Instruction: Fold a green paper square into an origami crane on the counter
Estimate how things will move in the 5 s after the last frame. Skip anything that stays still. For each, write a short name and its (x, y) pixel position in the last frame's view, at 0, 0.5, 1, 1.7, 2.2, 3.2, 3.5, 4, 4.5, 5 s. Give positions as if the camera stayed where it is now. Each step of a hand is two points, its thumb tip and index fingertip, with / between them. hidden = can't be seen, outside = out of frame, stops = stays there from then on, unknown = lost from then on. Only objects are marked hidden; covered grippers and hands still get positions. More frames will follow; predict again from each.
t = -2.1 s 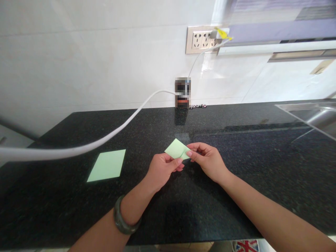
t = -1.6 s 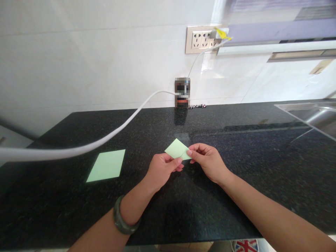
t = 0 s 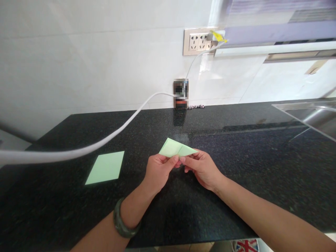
folded green origami paper: (175, 148) (175, 149) (170, 146) (178, 149) (183, 152) (185, 169) (190, 161) (189, 165) (177, 161) (176, 152)
left hand: (179, 158)/(180, 161) (179, 157)/(181, 161) (173, 153)/(174, 158) (179, 158)/(179, 161) (177, 157)/(177, 162) (183, 164)/(185, 167) (181, 164)/(182, 168) (182, 162)/(183, 163) (184, 163)/(187, 164) (181, 159)/(185, 159)
right hand: (181, 159)/(179, 158) (181, 157)/(180, 161) (196, 144)/(194, 146) (184, 157)/(187, 161) (181, 161)/(182, 161) (184, 161)/(182, 164) (191, 151)/(192, 156) (190, 150)/(188, 155) (186, 161)/(183, 163) (185, 157)/(185, 159)

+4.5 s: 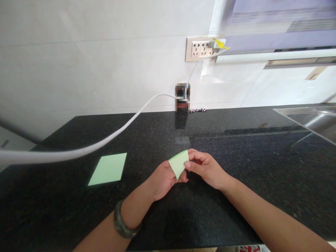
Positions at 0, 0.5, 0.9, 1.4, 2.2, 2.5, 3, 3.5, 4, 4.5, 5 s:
folded green origami paper: (179, 163) (178, 154) (188, 157) (186, 175) (181, 162) (179, 155) (180, 153) (180, 153) (182, 154) stops
left hand: (186, 165)/(189, 167) (183, 161)/(186, 161) (180, 163)/(181, 156) (185, 168)/(185, 170) (176, 159)/(177, 158) (176, 159)/(178, 156) (177, 159)/(178, 156) (179, 160)/(179, 156) (182, 161)/(182, 158) (184, 163)/(184, 159) (186, 165)/(187, 169)
right hand: (188, 164)/(185, 165) (187, 160)/(187, 161) (195, 154)/(193, 155) (191, 163)/(188, 157) (189, 171)/(185, 170) (190, 166)/(186, 164) (191, 158)/(189, 156) (188, 164)/(183, 162) (188, 158)/(188, 158) (188, 157)/(189, 158) (186, 159)/(188, 161)

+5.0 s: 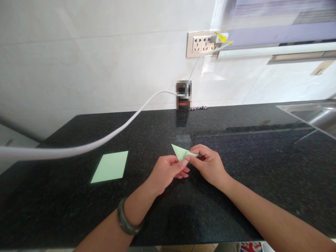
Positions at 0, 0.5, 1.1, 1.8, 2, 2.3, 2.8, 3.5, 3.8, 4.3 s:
left hand: (188, 162)/(188, 166) (187, 162)/(187, 165) (187, 162)/(187, 167) (186, 160)/(189, 168) (183, 156)/(189, 167) (186, 159)/(190, 169) (189, 163)/(189, 171) stops

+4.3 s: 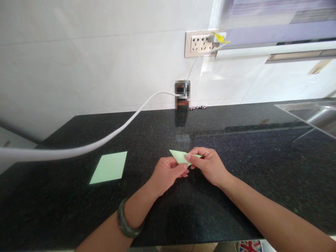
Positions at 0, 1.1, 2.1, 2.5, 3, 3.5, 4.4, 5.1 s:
folded green origami paper: (182, 157) (180, 156) (177, 151) (177, 151) (178, 153) (178, 153) (184, 156) (184, 152)
left hand: (189, 165)/(191, 166) (184, 161)/(185, 161) (180, 157)/(181, 157) (180, 156)/(181, 160) (183, 158)/(185, 156) (180, 158)/(182, 156) (189, 165)/(189, 170) (185, 160)/(185, 165)
right hand: (187, 157)/(187, 161) (189, 153)/(187, 158) (181, 163)/(183, 167) (179, 164)/(182, 169) (183, 157)/(185, 163) (196, 147)/(195, 148) (187, 158)/(187, 162) (185, 161)/(186, 162)

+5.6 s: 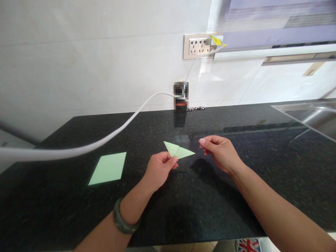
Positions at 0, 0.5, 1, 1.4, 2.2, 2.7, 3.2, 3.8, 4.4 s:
folded green origami paper: (178, 151) (187, 158) (182, 159) stops
left hand: (179, 158)/(178, 166) (183, 161)/(182, 168) (178, 154)/(184, 161) (178, 154)/(182, 162) (178, 154)/(182, 162) (178, 154)/(181, 164) (178, 154)/(182, 164) (178, 154)/(181, 163) (177, 154)/(179, 163)
right hand: (198, 143)/(198, 145) (188, 156)/(189, 165) (188, 154)/(184, 157) (186, 159)/(185, 159) (186, 156)/(183, 158) (187, 154)/(185, 158) (187, 153)/(186, 159) (188, 153)/(186, 158) (188, 152)/(185, 156)

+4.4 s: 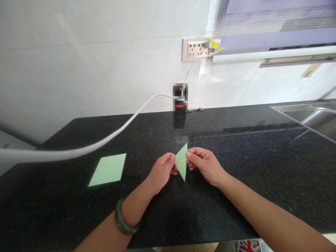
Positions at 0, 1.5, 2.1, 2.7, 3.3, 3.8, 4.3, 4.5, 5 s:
folded green origami paper: (182, 162) (186, 168) (180, 155) (181, 155) (185, 158) (187, 165) (187, 165) (187, 163) (176, 152)
left hand: (176, 155)/(178, 164) (181, 158)/(183, 169) (172, 152)/(174, 157) (185, 165)/(185, 165) (188, 169)/(188, 171) (186, 165)/(184, 169) (181, 159)/(184, 167) (186, 165)/(187, 169) (181, 159)/(185, 165)
right hand: (187, 154)/(184, 158) (187, 166)/(182, 164) (184, 160)/(184, 158) (188, 157)/(187, 154) (183, 163)/(183, 162) (186, 159)/(190, 163) (186, 158)/(189, 162) (187, 157)/(190, 162) (182, 161)/(184, 164)

